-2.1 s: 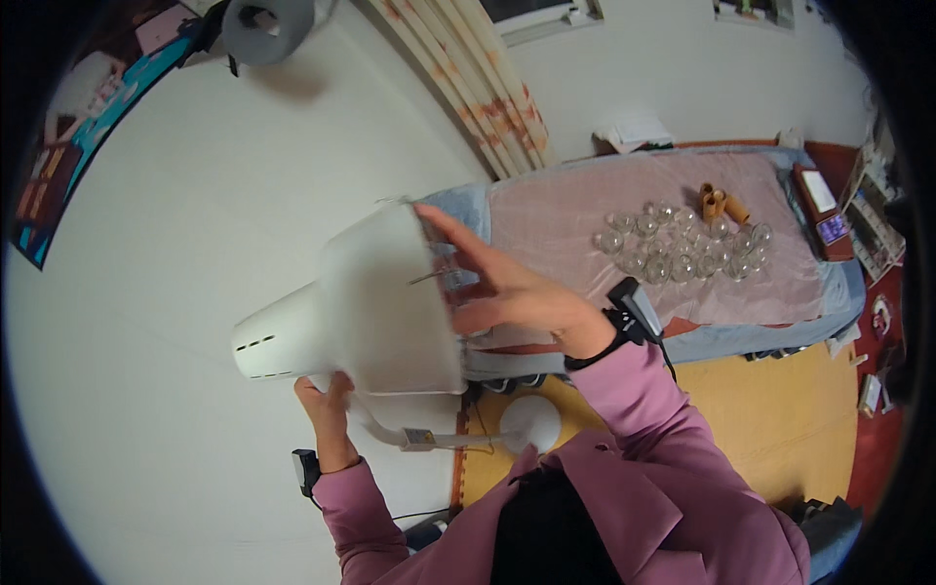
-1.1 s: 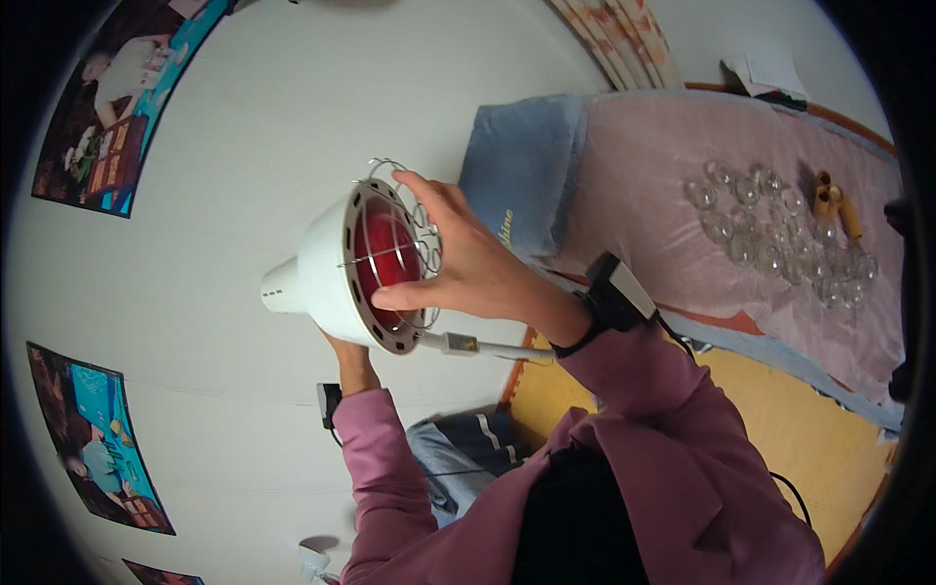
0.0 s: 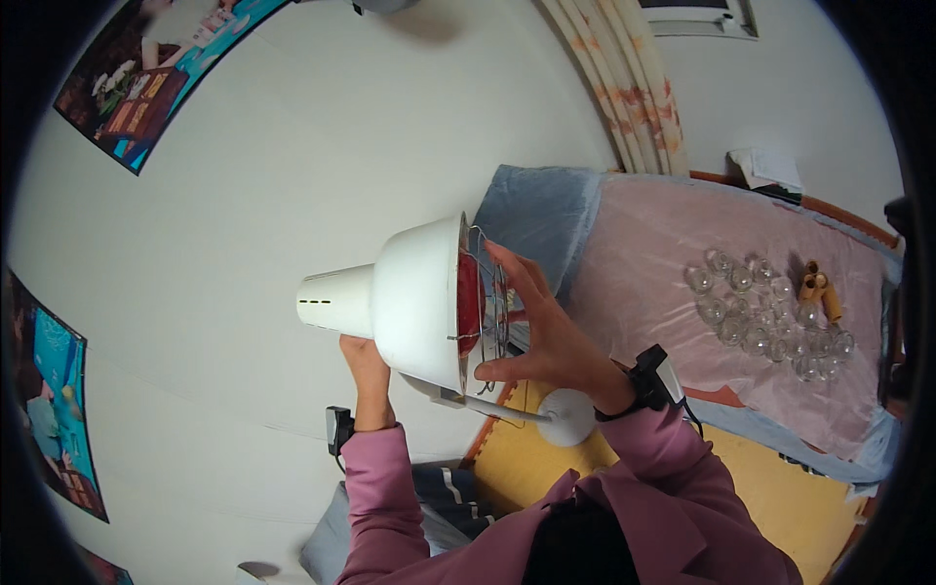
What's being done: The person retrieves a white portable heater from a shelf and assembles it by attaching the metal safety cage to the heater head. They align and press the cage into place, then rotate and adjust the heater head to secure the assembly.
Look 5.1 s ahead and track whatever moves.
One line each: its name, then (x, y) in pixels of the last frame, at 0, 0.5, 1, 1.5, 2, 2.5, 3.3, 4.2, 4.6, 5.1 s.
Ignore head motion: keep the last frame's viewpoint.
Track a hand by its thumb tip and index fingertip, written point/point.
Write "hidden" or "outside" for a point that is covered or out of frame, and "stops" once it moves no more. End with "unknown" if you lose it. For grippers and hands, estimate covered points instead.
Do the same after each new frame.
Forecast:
white infrared heat lamp: (409, 303) (431, 283) (460, 260) (449, 291) (406, 301) (322, 320) (362, 354) (368, 353) (388, 337) (393, 341)
metal wire safety cage: (491, 307) (510, 288) (529, 263) (536, 283) (516, 338) (381, 353) (453, 329) (434, 357) (452, 336) (445, 360)
left hand: (384, 314)/(368, 298) (517, 375)/(464, 351) (523, 349)/(509, 346) (552, 359)/(545, 365) (442, 387)/(434, 370) (265, 396)/(282, 377) (399, 427)/(405, 423) (403, 440)/(403, 447) (425, 439)/(425, 430) (420, 448)/(424, 444)
right hand: (475, 379)/(491, 243) (490, 369)/(506, 232) (533, 275)/(535, 195) (502, 206)/(463, 240) (443, 224)/(417, 289) (350, 221)/(354, 300) (387, 245)/(379, 311) (411, 269)/(398, 319) (470, 250)/(417, 283) (465, 289)/(425, 293)

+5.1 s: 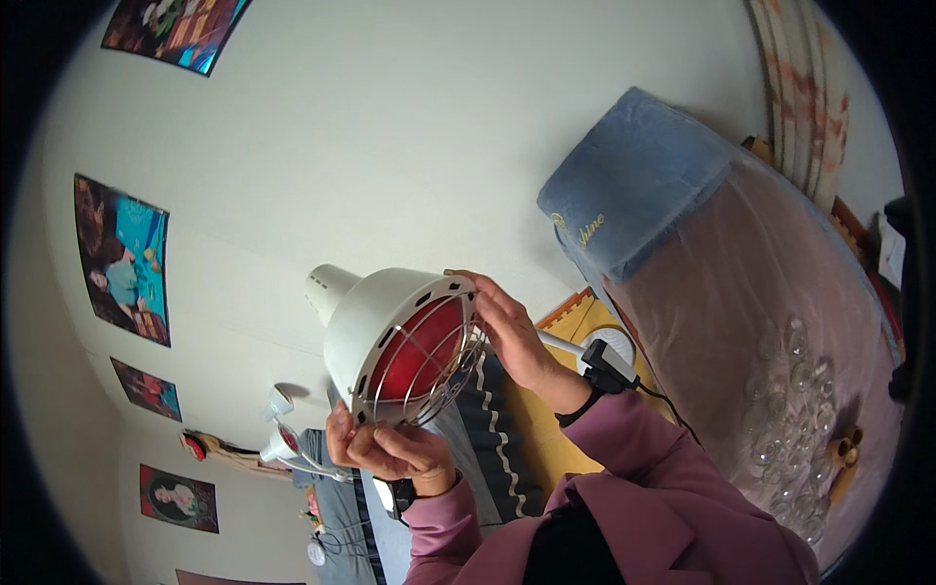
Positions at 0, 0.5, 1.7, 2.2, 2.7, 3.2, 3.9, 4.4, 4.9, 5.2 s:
white infrared heat lamp: (389, 333) (384, 331) (386, 337) (391, 335) (395, 328) (400, 325) (417, 320) (402, 304) (448, 296) (455, 305)
metal wire safety cage: (427, 363) (427, 356) (424, 362) (424, 359) (426, 352) (438, 354) (534, 287) (531, 346) (539, 332) (555, 343)
left hand: (373, 430)/(381, 423) (363, 424)/(370, 415) (363, 432)/(363, 422) (362, 426)/(363, 416) (368, 421)/(376, 419) (377, 424)/(383, 419) (407, 418)/(410, 413) (476, 425)/(402, 363) (464, 376)/(458, 358) (481, 381)/(473, 358)
right hand: (478, 296)/(450, 273) (484, 312)/(471, 281) (478, 316)/(472, 299) (474, 335)/(471, 308) (482, 333)/(474, 321) (494, 333)/(479, 322) (508, 320)/(494, 320) (551, 319)/(541, 302) (574, 322)/(564, 307) (590, 324)/(575, 308)

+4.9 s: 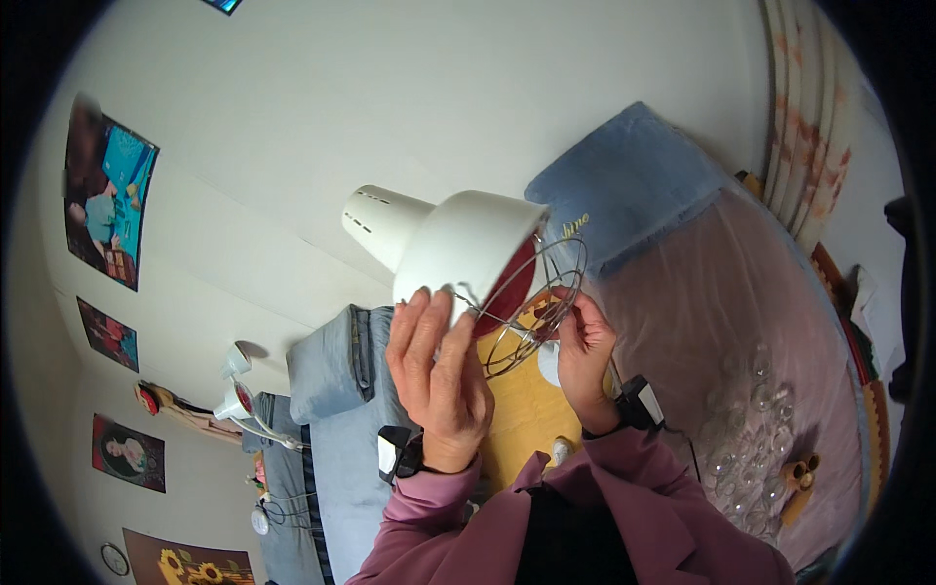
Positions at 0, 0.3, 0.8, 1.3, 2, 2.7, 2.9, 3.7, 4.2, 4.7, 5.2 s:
white infrared heat lamp: (453, 252) (461, 259) (457, 258) (453, 256) (477, 251) (430, 232) (410, 235) (344, 270) (364, 274) (376, 284) (382, 290)
metal wire safety cage: (529, 304) (544, 317) (532, 308) (521, 300) (505, 298) (447, 273) (420, 265) (374, 291) (406, 305) (417, 306) (437, 306)
left hand: (454, 335)/(457, 312) (473, 341)/(474, 313) (473, 339)/(466, 316) (472, 329)/(468, 309) (457, 334)/(457, 292) (391, 290)/(385, 245) (376, 294)/(349, 244) (376, 354)/(362, 340) (422, 314)/(421, 299) (426, 314)/(430, 301) (432, 319)/(446, 309)
right hand: (559, 304)/(551, 288) (575, 307)/(562, 290) (561, 304)/(549, 286) (540, 293)/(529, 274) (517, 301)/(506, 294) (471, 281)/(463, 270) (453, 273)/(446, 267) (415, 292)/(409, 287) (434, 304)/(425, 294) (438, 304)/(435, 293) (443, 305)/(438, 292)

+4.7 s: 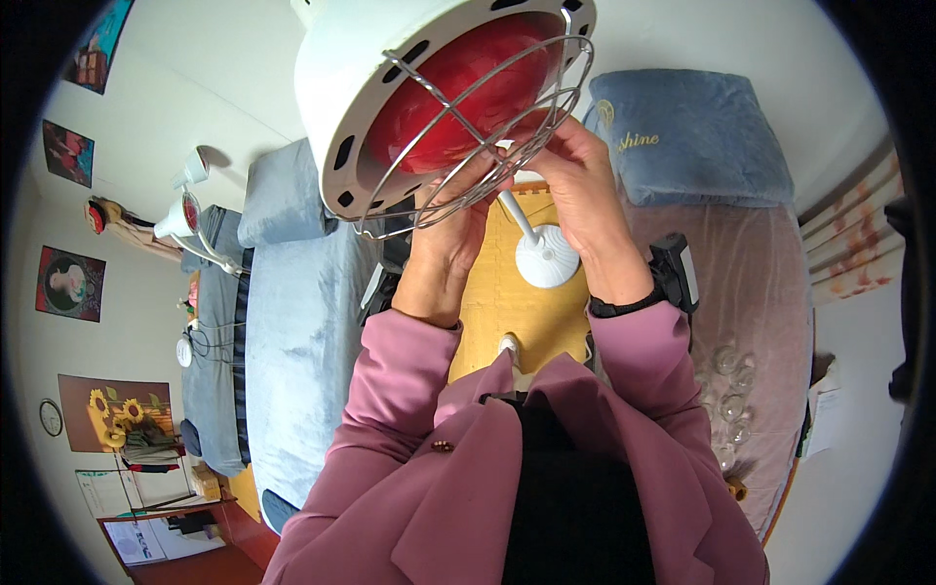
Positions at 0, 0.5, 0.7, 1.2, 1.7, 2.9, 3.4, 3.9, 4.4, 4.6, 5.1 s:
white infrared heat lamp: (424, 85) (432, 95) (425, 105) (421, 123) (489, 110) (554, 92) (558, 98) (533, 77) (496, 65) (511, 60) (500, 66)
metal wire safety cage: (475, 135) (507, 145) (498, 154) (499, 165) (540, 167) (604, 213) (605, 219) (598, 183) (561, 152) (567, 151) (539, 163)
left hand: (480, 150)/(489, 136) (489, 159)/(514, 154) (484, 158)/(506, 155) (482, 163)/(500, 157) (494, 166)/(511, 156) (525, 182)/(536, 178) (522, 183)/(543, 184) (510, 182)/(532, 173) (507, 172)/(518, 162) (514, 174)/(527, 166) (503, 177)/(513, 167)
right hand: (515, 143)/(514, 126) (523, 148)/(520, 127) (520, 151)/(513, 130) (523, 153)/(509, 137) (527, 157)/(517, 132) (714, 94)/(613, 81) (735, 94)/(622, 77) (708, 57)/(609, 52) (686, 40)/(553, 42) (691, 52)/(578, 53) (673, 60)/(548, 69)

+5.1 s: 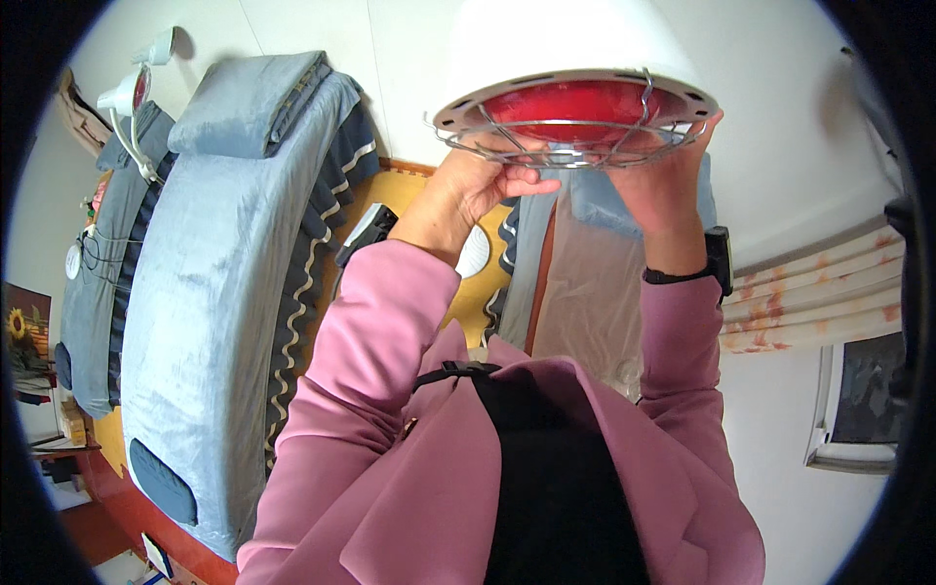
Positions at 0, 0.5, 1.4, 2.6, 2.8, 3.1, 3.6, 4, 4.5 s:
white infrared heat lamp: (578, 56) (514, 71) (512, 45) (561, 107) (578, 99) (615, 98) (608, 103) (607, 79) (584, 60)
metal wire safety cage: (567, 140) (512, 129) (496, 134) (532, 199) (556, 211) (598, 207) (598, 212) (600, 180) (575, 164)
left hand: (534, 138)/(539, 135) (496, 133)/(510, 136) (499, 152)/(520, 162) (483, 158)/(503, 165) (491, 166)/(510, 172) (503, 166)/(522, 169) (517, 159)/(532, 156) (527, 157)/(539, 154) (512, 167)/(531, 171)
right hand: (701, 116)/(611, 77) (694, 112)/(584, 87) (674, 83)/(564, 84) (720, 157)/(634, 103) (728, 169)/(651, 108) (744, 175)/(677, 113) (737, 174)/(671, 121) (719, 141)/(654, 98) (724, 127)/(612, 84)

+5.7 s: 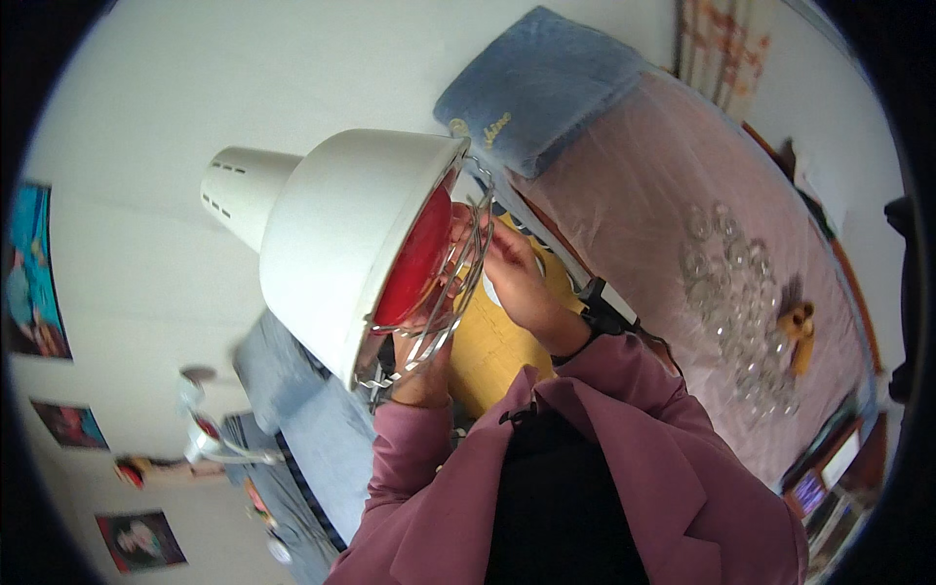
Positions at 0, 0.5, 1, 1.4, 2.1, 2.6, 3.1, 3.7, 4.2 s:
white infrared heat lamp: (351, 241) (369, 157) (389, 180) (444, 167) (414, 105) (402, 90) (404, 62) outside outside
metal wire safety cage: (446, 285) (473, 212) (492, 200) (531, 175) (515, 145) (472, 130) (480, 109) (470, 120) (453, 123)
left hand: (418, 266)/(425, 245) (363, 275)/(360, 261) (359, 283)/(384, 200) (395, 281)/(522, 246) (393, 237)/(502, 76) (386, 236)/(502, 52) (378, 189)/(455, 34) (353, 89)/(358, 87) (349, 74)/(359, 85)
right hand: (461, 251)/(445, 216) (473, 205)/(457, 194) (481, 207)/(466, 198) (505, 195)/(490, 189) (489, 217)/(497, 191) (457, 201)/(461, 193) (439, 167)/(465, 173) (427, 182)/(453, 187) (428, 187)/(439, 188)

